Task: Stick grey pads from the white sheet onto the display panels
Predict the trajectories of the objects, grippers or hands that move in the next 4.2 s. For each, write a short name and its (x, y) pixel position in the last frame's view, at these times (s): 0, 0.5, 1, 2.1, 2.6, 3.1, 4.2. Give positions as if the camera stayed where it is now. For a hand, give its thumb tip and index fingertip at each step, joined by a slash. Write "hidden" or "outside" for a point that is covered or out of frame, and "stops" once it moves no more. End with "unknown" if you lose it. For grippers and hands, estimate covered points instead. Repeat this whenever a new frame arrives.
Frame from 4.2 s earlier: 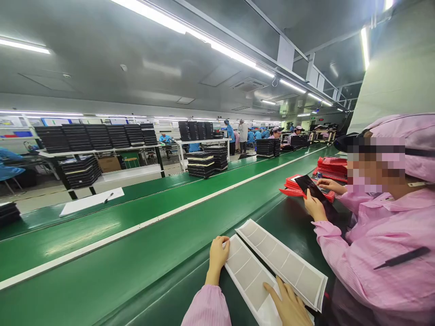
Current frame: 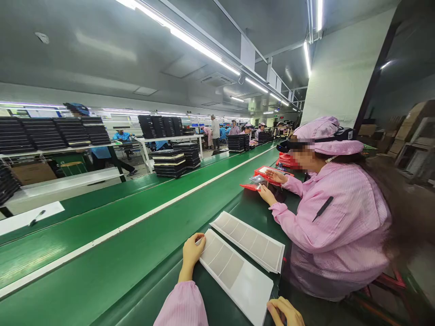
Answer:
left hand: (203, 238)/(205, 237) (202, 237)/(204, 236) (203, 238)/(204, 237) (203, 238)/(201, 239) (173, 242)/(178, 244) (130, 271)/(143, 263) (130, 265)/(138, 260)

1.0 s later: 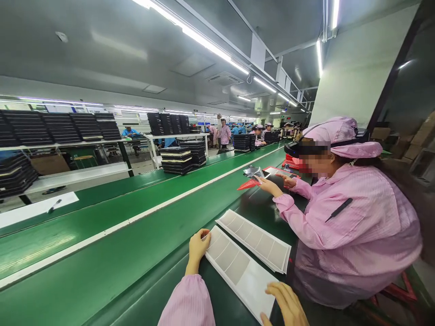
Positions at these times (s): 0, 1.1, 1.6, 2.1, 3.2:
left hand: (209, 234)/(210, 233) (209, 234)/(208, 235) (182, 236)/(186, 238) (143, 260)/(153, 254) (141, 255)/(148, 251)
right hand: (266, 311)/(266, 296) (260, 313)/(251, 277) unknown

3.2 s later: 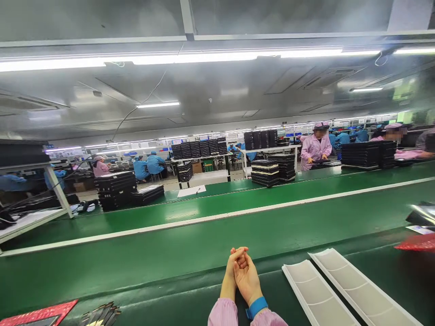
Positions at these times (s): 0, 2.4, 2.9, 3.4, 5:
display panel on red bubble sleeve: (423, 223) (423, 223) (423, 223) (423, 223) outside
right hand: (242, 253)/(240, 250) (243, 254)/(241, 250) (245, 250)/(244, 254) (313, 265)/(294, 252) outside

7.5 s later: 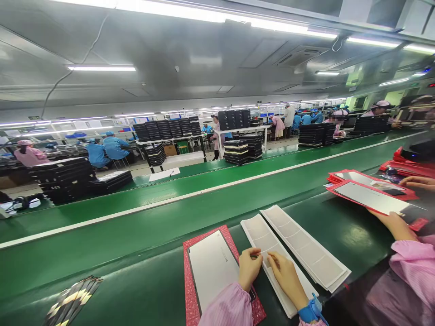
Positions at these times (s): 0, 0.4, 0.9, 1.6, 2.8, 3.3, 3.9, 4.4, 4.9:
grey adhesive pad: (271, 255) (271, 255) (271, 255) (271, 255) (268, 257) (265, 258) (307, 241) (248, 289) (239, 285)
left hand: (260, 256)/(259, 248) (260, 255)/(254, 244) (268, 258)/(264, 254) (268, 262)/(265, 254) (264, 257)/(257, 242) (262, 260)/(264, 251) (263, 260)/(265, 252) (249, 293)/(250, 281) (233, 296)/(233, 296)
right hand: (270, 256)/(266, 254) (270, 255)/(266, 254) (268, 255)/(266, 252) (269, 255)/(265, 255) (266, 253)/(265, 259) (268, 252)/(268, 258) (309, 240)/(309, 241) (255, 289)/(253, 287) (251, 281)/(256, 269)

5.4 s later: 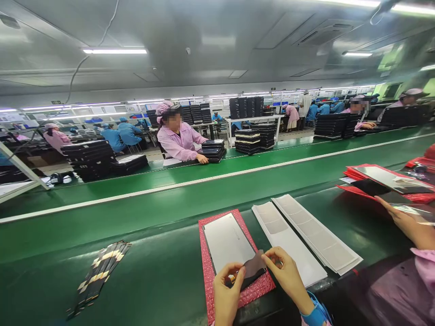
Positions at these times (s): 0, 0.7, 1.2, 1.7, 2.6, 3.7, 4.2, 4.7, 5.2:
grey adhesive pad: (254, 265) (250, 268) (250, 269) (250, 269) (249, 270) (249, 269) (251, 269) (248, 272) (245, 274)
left hand: (244, 266)/(244, 269) (242, 272)/(230, 265) (241, 272)/(229, 262) (241, 272)/(229, 262) (239, 273)/(226, 260) (239, 274)/(226, 261) (239, 278)/(225, 263) (235, 284)/(223, 263) (239, 294)/(234, 273)
right hand: (264, 255)/(264, 258) (263, 260)/(261, 245) (264, 261)/(260, 248) (264, 262)/(259, 248) (263, 262)/(259, 251) (263, 264)/(258, 254) (252, 294)/(243, 277) (258, 291)/(259, 265) (250, 292)/(251, 264)

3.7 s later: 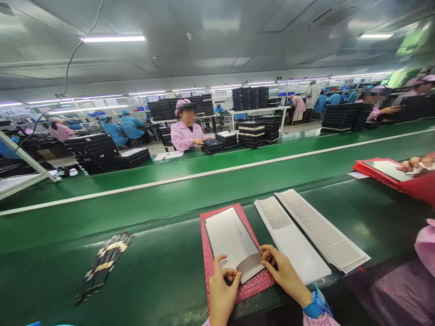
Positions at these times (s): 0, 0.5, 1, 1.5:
left hand: (240, 270)/(227, 256) (240, 274)/(226, 258) (235, 280)/(224, 258) (239, 289)/(235, 268)
right hand: (265, 260)/(260, 250) (253, 289)/(244, 272) (259, 287)/(261, 261) (250, 288)/(252, 261)

